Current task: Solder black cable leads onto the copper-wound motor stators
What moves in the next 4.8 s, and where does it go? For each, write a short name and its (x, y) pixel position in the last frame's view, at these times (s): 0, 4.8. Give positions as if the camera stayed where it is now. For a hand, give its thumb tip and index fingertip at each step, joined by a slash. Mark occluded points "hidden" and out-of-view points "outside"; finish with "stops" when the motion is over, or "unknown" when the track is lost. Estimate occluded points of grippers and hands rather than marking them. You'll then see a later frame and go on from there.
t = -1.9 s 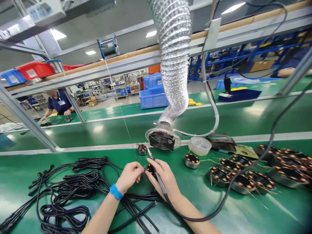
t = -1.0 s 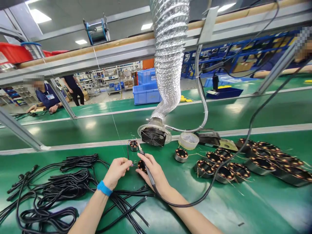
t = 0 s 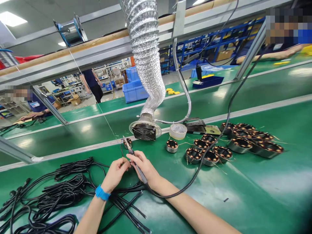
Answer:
copper-wound stator: (132, 162) (90, 125)
bundled black cables: (74, 168) (60, 128)
left hand: (132, 161)/(130, 167) (60, 188)/(72, 173)

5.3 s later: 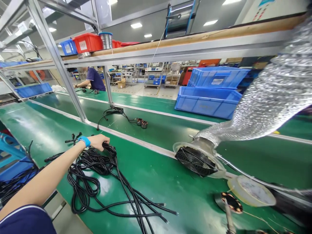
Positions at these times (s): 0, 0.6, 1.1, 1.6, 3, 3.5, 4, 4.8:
soldering iron: hidden outside outside outside (215, 233) outside stops
copper-wound stator: (230, 203) (230, 203) (230, 203) (230, 203) (192, 209) (190, 214) stops
black power cable: (109, 151) (117, 147) (131, 149) (148, 156) (163, 172) stops
left hand: (102, 149)/(106, 146) (121, 169)/(122, 172) (134, 165)/(136, 170) (161, 177)/(162, 174) (190, 190)/(185, 195) (193, 197)/(185, 199) (197, 197)/(184, 203) (198, 212)/(185, 216)

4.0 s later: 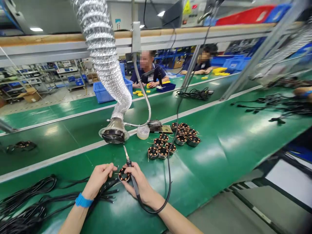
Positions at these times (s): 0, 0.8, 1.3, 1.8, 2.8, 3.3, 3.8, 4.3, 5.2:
soldering iron: (133, 179) (132, 179) (134, 180) (136, 174) (114, 169) (114, 170) (116, 167) (113, 169) (125, 169)
copper-wound stator: (124, 174) (124, 174) (126, 176) (126, 173) (111, 168) (110, 170) (112, 168) (110, 168) (107, 169)
black power cable: (32, 190) (32, 190) (20, 196) (8, 204) (32, 191) (20, 198) (19, 200) (16, 200) (19, 198)
thin solder wire: (72, 152) (72, 152) (72, 152) (72, 152) (72, 152) (72, 152) (72, 152) (71, 147) (69, 143)
left hand: (116, 164)/(117, 174) (120, 172)/(118, 183) (102, 164)/(106, 168) (110, 169)/(111, 171) (103, 167)/(104, 171) (108, 172)/(106, 177) (105, 170)/(103, 178) (103, 166)/(100, 172) (101, 163)/(100, 167)
right hand: (126, 182)/(123, 174) (124, 182)/(123, 175) (126, 181)/(125, 174) (127, 176)/(127, 170) (106, 168)/(106, 165) (105, 172)/(104, 168) (109, 170)/(107, 165) (108, 167)/(104, 167) (115, 165)/(110, 166)

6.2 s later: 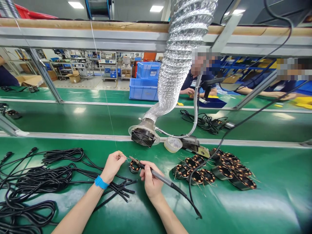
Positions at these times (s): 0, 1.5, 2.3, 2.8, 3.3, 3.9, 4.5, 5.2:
soldering iron: (157, 174) (138, 169) (156, 175) (157, 174) (161, 176) (159, 176) (139, 170) (137, 171)
thin solder wire: (112, 127) (112, 127) (111, 126) (112, 127) (114, 128) (116, 128) (129, 125) (129, 125)
left hand: (128, 157)/(125, 159) (132, 161)/(127, 166) (130, 159)/(126, 165) (130, 160)/(126, 165) (130, 160)/(125, 165) (131, 159)/(126, 165) (133, 161)/(127, 166) (135, 167)/(131, 165)
right hand: (146, 165)/(139, 164) (135, 164)/(130, 154) (146, 166)/(140, 168) (145, 166)/(139, 168) (149, 166)/(142, 167) (147, 165)/(140, 164) (135, 166)/(131, 154) (134, 166)/(128, 155)

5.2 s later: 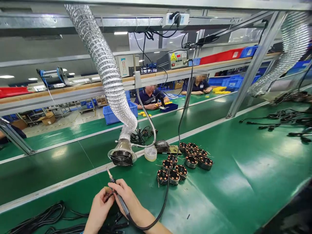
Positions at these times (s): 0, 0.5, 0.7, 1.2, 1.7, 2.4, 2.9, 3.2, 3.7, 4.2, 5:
soldering iron: (120, 198) (121, 200) (119, 199) (120, 198) (125, 194) (131, 201) (141, 212) (142, 210) (144, 208) (130, 202) (126, 195)
copper-wound stator: (113, 191) (115, 194) (114, 195) (115, 192) (119, 189) (120, 193) (120, 193) (120, 193) (120, 193) (120, 192) (122, 195)
black power cable: (41, 217) (47, 214) (42, 217) (47, 214) (38, 219) stops
left hand: (117, 194)/(115, 194) (116, 195)/(114, 197) (116, 195)/(113, 198) (116, 191)/(112, 198) (115, 190)/(110, 199) (115, 193)/(112, 201) (114, 193)/(112, 201) (115, 193)/(113, 201) (115, 193)/(113, 201) (116, 190)/(111, 202) (113, 192)/(109, 202)
right hand: (117, 194)/(107, 184) (118, 196)/(108, 185) (118, 196)/(108, 186) (119, 194)/(110, 185) (121, 192)/(115, 181) (124, 192)/(120, 186) (130, 203)/(124, 205) (131, 201)/(125, 203) (132, 199)/(127, 201) (123, 197)/(117, 191) (122, 200)/(115, 185)

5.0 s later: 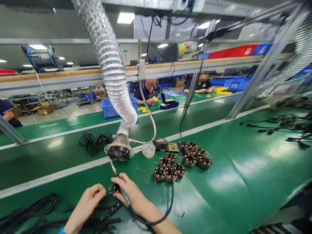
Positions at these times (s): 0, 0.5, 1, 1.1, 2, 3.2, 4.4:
soldering iron: (122, 189) (126, 186) (122, 194) (120, 193) (165, 188) (131, 187) (128, 188)
copper-wound stator: (117, 188) (120, 183) (116, 188) (114, 187) (105, 164) stops
copper-wound stator: (160, 174) (160, 174) (160, 174) (160, 174) (160, 174) (125, 180) (122, 182)
black power cable: (32, 209) (26, 210) (24, 213) (25, 215) (22, 217) stops
left hand: (109, 185)/(104, 195) (114, 183)/(114, 187) (116, 182)/(113, 192) (112, 179)/(110, 188) (104, 186)/(105, 193) (120, 191)/(118, 197) (116, 180)/(117, 187)
right hand: (117, 193)/(111, 179) (119, 187)/(114, 175) (119, 188)/(110, 183) (118, 187)/(110, 182) (161, 185)/(156, 174) (131, 188)/(121, 176) (123, 188)/(118, 177)

